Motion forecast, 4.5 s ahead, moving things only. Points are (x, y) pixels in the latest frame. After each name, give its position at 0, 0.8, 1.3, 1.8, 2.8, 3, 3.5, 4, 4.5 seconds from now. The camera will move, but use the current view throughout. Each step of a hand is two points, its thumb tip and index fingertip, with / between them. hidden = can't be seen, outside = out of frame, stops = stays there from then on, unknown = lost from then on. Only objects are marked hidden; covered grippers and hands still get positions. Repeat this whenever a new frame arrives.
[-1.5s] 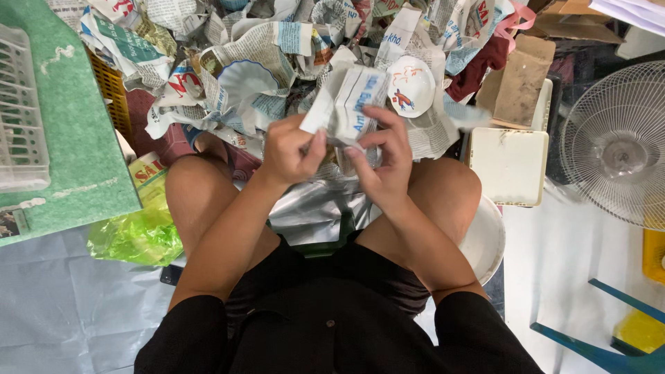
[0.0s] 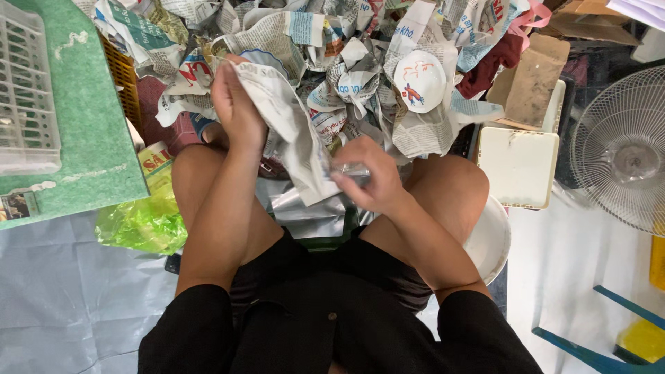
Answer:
newspaper sheet: (288, 130) (307, 159) (313, 153) (310, 129) (262, 136) (245, 177) (200, 197) (151, 231) (184, 220)
left hand: (226, 70)/(250, 72) (287, 102)/(294, 102) (287, 103)/(298, 101) (251, 93)/(248, 95) (230, 165)/(234, 164) (148, 190)/(148, 176) (114, 215)/(111, 211) (116, 239)/(61, 228) (272, 204)/(260, 170)
right hand: (333, 177)/(338, 160) (355, 146)/(351, 139) (348, 141)/(343, 125) (358, 124)/(354, 119) (367, 136)/(363, 128) (363, 132)/(358, 126) (286, 150)/(290, 123) (217, 228)/(199, 191) (334, 153)/(317, 141)

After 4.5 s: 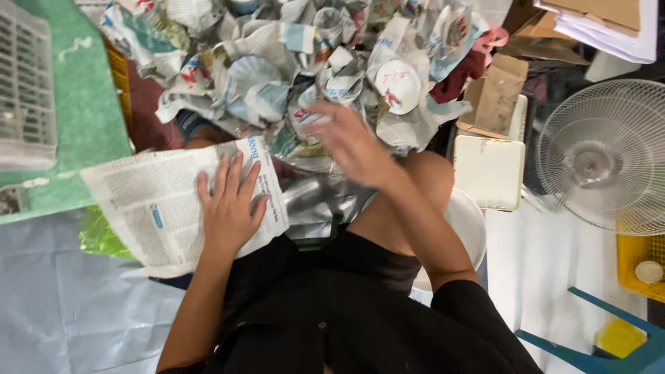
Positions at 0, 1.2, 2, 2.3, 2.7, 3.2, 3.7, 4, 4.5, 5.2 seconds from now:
newspaper sheet: (182, 206) (179, 197) (179, 190) (187, 190) (175, 183) (181, 185) (174, 185) (165, 202) (170, 200) (177, 202)
black fish-shaped dish: hidden outside outside outside (188, 153) (178, 192) (180, 193) (173, 193) (176, 192) (178, 207)
left hand: (266, 198)/(256, 164) (260, 184)/(256, 163) (257, 176)/(253, 157) (255, 170)/(250, 158) (244, 214)/(236, 190) (137, 218)/(110, 212) (122, 196)/(117, 186) (129, 194)/(119, 188) (157, 208)/(134, 194) (135, 207)/(137, 201)
right hand: (326, 140)/(311, 129) outside outside outside (225, 168)/(212, 152) (219, 198)/(205, 196) (219, 202)/(209, 196) (214, 202)/(204, 195) (213, 203)/(203, 192) (222, 208)/(209, 208)

